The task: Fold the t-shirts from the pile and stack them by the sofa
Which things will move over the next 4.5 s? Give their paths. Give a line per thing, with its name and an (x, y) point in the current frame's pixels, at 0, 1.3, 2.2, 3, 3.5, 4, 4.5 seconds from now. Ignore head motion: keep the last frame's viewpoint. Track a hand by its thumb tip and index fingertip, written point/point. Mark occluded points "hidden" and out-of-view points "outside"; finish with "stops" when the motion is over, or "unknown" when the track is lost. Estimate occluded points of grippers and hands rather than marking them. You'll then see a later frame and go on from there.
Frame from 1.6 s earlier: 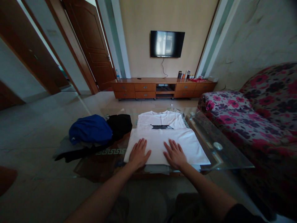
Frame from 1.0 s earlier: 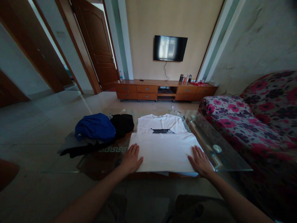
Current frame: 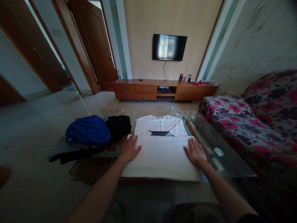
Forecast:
white t-shirt: (162, 147) (162, 150) (162, 146) (163, 158) stops
left hand: (140, 146)/(137, 137) (139, 121)/(139, 120) (142, 116)/(143, 116) (141, 163)/(146, 153) (140, 172)/(144, 172) (137, 171)/(143, 169) (129, 166)/(138, 163)
right hand: (186, 147)/(190, 140) (183, 123)/(183, 121) (181, 116)/(181, 117) (184, 165)/(180, 155) (192, 178)/(185, 175) (192, 176)/(185, 171) (197, 170)/(188, 161)

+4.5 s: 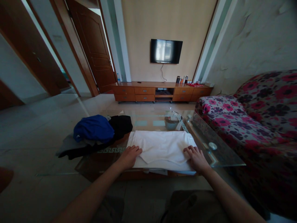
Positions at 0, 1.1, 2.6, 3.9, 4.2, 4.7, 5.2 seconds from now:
left hand: (133, 157)/(141, 155) (150, 160)/(148, 146) (145, 138)/(142, 131) (155, 148)/(154, 138) (157, 148)/(156, 139) (151, 145)/(149, 136) (142, 141)/(137, 134)
right hand: (192, 159)/(185, 152) (175, 158)/(176, 145) (176, 137)/(181, 131) (166, 144)/(168, 136) (164, 145)/(165, 136) (170, 142)/(172, 135) (180, 140)/(184, 135)

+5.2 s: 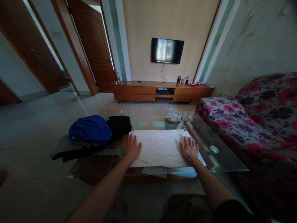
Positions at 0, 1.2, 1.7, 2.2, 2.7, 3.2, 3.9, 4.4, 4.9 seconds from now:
white t-shirt: (161, 148) (161, 148) (162, 147) (170, 147) (171, 144) (164, 145) (163, 145) (164, 147) (164, 148)
left hand: (140, 144)/(136, 137) (133, 147)/(129, 145) (135, 145)/(137, 135) (153, 142)/(152, 134) (170, 163)/(172, 155) (142, 133)/(144, 131) (157, 147)/(155, 144) (169, 158)/(174, 160) (174, 168)/(179, 174)
right hand: (181, 144)/(185, 138) (179, 144)/(185, 139) (176, 144)/(179, 138) (154, 135)/(150, 139) (154, 134)/(155, 130) (157, 133)/(162, 126) (167, 136)/(168, 133) (178, 136)/(178, 135) (180, 139)/(181, 135)

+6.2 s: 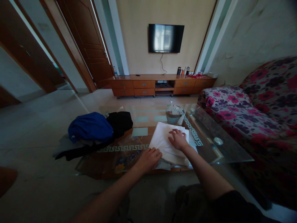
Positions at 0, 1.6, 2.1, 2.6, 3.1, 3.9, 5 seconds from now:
white t-shirt: (168, 143) (169, 142) (171, 144) (172, 144) (173, 145) (171, 149) (166, 146)
left hand: (156, 162)/(161, 157) (188, 170)/(189, 175) (192, 174)/(189, 176) (191, 171)/(190, 172) (175, 154)/(175, 145) (159, 147)/(160, 139) (159, 142)/(156, 135)
right hand: (169, 137)/(169, 133) (185, 132)/(186, 132) (188, 130)/(187, 130) (187, 130)/(186, 127) (175, 136)/(176, 130) (164, 145)/(173, 138) (170, 137)/(173, 130)

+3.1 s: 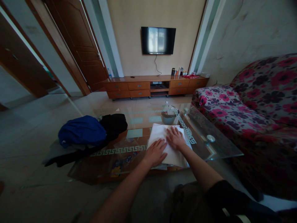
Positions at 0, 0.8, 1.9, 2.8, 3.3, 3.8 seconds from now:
white t-shirt: (167, 144) (163, 149) (159, 146) (154, 145) stops
left hand: (168, 153)/(168, 144) (152, 147)/(154, 140) (152, 142)/(150, 135) (151, 142)/(150, 134) (146, 145)/(147, 136) (139, 137)/(143, 134)
right hand: (168, 136)/(169, 129) (157, 145)/(167, 138) (164, 136)/(166, 130) (155, 144)/(157, 135) (162, 142)/(164, 134) (144, 158)/(140, 147)

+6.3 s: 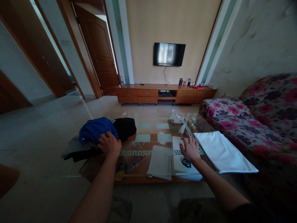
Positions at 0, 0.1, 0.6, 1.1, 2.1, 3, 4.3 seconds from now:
blue t-shirt: (98, 131) (98, 131) (155, 138) (171, 158) (165, 159) (159, 153) (167, 168)
left hand: (118, 139)/(111, 134) (115, 139)/(111, 136) (149, 128)/(150, 126) (150, 131)/(148, 126) (151, 135)/(149, 129) (131, 126)/(130, 124) (163, 143)/(163, 143)
right hand: (182, 144)/(182, 139) (177, 145)/(177, 140) (164, 150)/(168, 137) (166, 151)/(165, 148) (168, 145)/(173, 148) unknown

